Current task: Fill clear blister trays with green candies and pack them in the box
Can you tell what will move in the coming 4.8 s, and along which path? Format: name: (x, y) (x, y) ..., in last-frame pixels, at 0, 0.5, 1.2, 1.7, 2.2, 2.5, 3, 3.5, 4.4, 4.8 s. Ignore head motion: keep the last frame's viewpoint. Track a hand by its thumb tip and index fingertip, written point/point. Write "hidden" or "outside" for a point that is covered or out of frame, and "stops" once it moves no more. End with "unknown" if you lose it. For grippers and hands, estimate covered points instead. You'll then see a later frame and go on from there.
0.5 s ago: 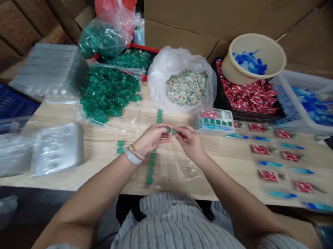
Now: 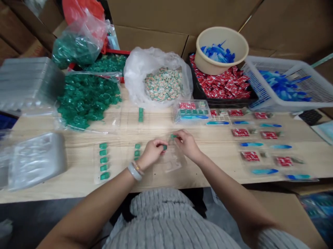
green square candy: (165, 147) (158, 140) (141, 124) (146, 125) stops
green square candy: hidden hidden hidden (116, 100) (116, 104) (125, 107) (146, 107) (154, 126) (147, 141) (145, 129)
left hand: (163, 147)/(168, 144) (159, 139)/(160, 137) (99, 105)/(103, 104) (113, 101)/(116, 97) (115, 104)/(117, 104) (122, 104)/(124, 105) (122, 93)/(124, 93) (114, 90)/(116, 91) (143, 141)/(147, 137) (128, 138)/(130, 131)
right hand: (176, 138)/(173, 137) (171, 139)/(168, 137) (140, 126)/(138, 128) (144, 122)/(142, 119) (115, 107)/(110, 102) (122, 107)/(120, 104) (142, 107)/(142, 103) (153, 123)/(152, 122) (148, 138)/(150, 139) (145, 131)/(141, 131)

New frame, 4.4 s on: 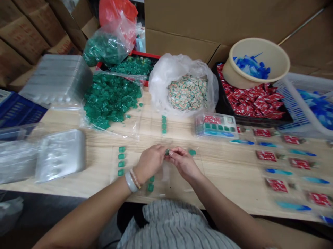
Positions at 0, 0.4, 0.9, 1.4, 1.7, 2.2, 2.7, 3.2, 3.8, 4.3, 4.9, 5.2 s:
green square candy: (168, 152) (163, 137) stops
green square candy: hidden (147, 147) (181, 159) (204, 189) (201, 164) (193, 159) stops
handful of green candies: hidden hidden hidden hidden hidden hidden hidden (113, 88) (126, 96) (152, 121) (217, 174) (212, 183)
left hand: (166, 153)/(171, 149) (151, 148)/(154, 140) (183, 159)/(189, 151) (213, 195)/(211, 189) (204, 179)/(201, 174) (170, 160)/(174, 156) (139, 97)/(139, 93) (113, 84)/(114, 83) (125, 85)/(128, 89) (148, 111)/(146, 117) (219, 169)/(210, 170) (227, 187)/(217, 182)
right hand: (171, 151)/(173, 151) (165, 140)/(161, 139) (183, 166)/(180, 158) (213, 200)/(210, 192) (209, 174)/(202, 168) (203, 164)/(196, 158) unknown

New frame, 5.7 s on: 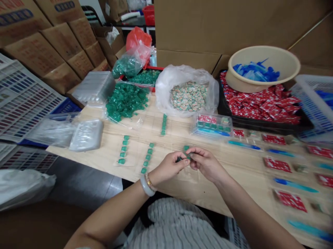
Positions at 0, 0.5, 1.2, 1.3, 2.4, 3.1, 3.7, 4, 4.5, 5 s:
handful of green candies: (182, 158) (179, 160) (183, 155) (183, 155) (186, 169) (179, 163) (184, 170) (183, 171) (183, 161) (186, 165)
left hand: (191, 160)/(188, 165) (183, 155)/(183, 158) (192, 158)/(192, 154) (191, 157)/(191, 154) (195, 175)/(192, 173) (183, 166)/(185, 164) (196, 165)/(195, 166) (194, 164)/(194, 167) (193, 165)/(194, 165) (188, 168)/(191, 168)
right hand: (187, 156)/(186, 155) (200, 152)/(198, 147) (196, 153)/(189, 147) (195, 154)/(188, 148) (200, 164)/(199, 165) (191, 165)/(185, 162) (197, 164)/(195, 160) (197, 169)/(194, 161) (198, 165)/(194, 159) (197, 168)/(192, 167)

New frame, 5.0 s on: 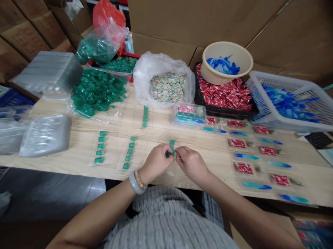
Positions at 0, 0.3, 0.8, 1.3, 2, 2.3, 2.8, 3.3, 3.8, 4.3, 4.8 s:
handful of green candies: (168, 154) (164, 157) (158, 161) (159, 156) (161, 155) (162, 158) (163, 154) (163, 157) (155, 162) (154, 158) (139, 147)
left hand: (170, 156)/(173, 156) (171, 159)/(172, 159) (164, 156)/(167, 155) (163, 159)/(166, 153) (164, 156)/(167, 151) (167, 159)/(168, 155) (167, 156)/(172, 154) (171, 157)/(168, 161) (159, 161)/(162, 156) (159, 147)/(160, 153) (142, 139)/(144, 141)
right hand: (178, 155)/(174, 155) (180, 158)/(176, 151) (175, 158)/(174, 155) (168, 155)/(168, 154) (167, 157)/(170, 155) (170, 157)/(170, 156) (172, 156)/(171, 160) (173, 159)/(172, 155) (166, 162)/(163, 160) (163, 154)/(157, 149) (142, 140)/(142, 142)

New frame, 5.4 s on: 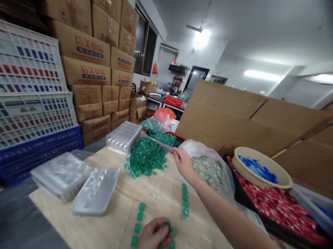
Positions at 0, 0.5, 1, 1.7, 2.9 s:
handful of green candies: (168, 227) (166, 224) (164, 221) hidden hidden
right hand: (178, 151)/(173, 147) (150, 196)/(147, 195) (177, 209)/(177, 208) outside outside

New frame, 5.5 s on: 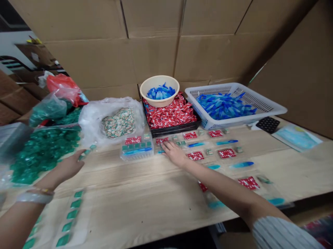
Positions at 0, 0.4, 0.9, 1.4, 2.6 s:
clear blister tray with green candies: (87, 152) (79, 162) (190, 173) (204, 144) (193, 150)
left hand: (80, 161)/(85, 150) (79, 165)/(83, 146) (186, 170)/(184, 157) (201, 159)/(194, 155) (161, 179)/(160, 162)
right hand: (165, 154)/(162, 145) (161, 156)/(157, 149) (203, 158)/(202, 159) (214, 158)/(210, 157) (179, 149)/(174, 147)

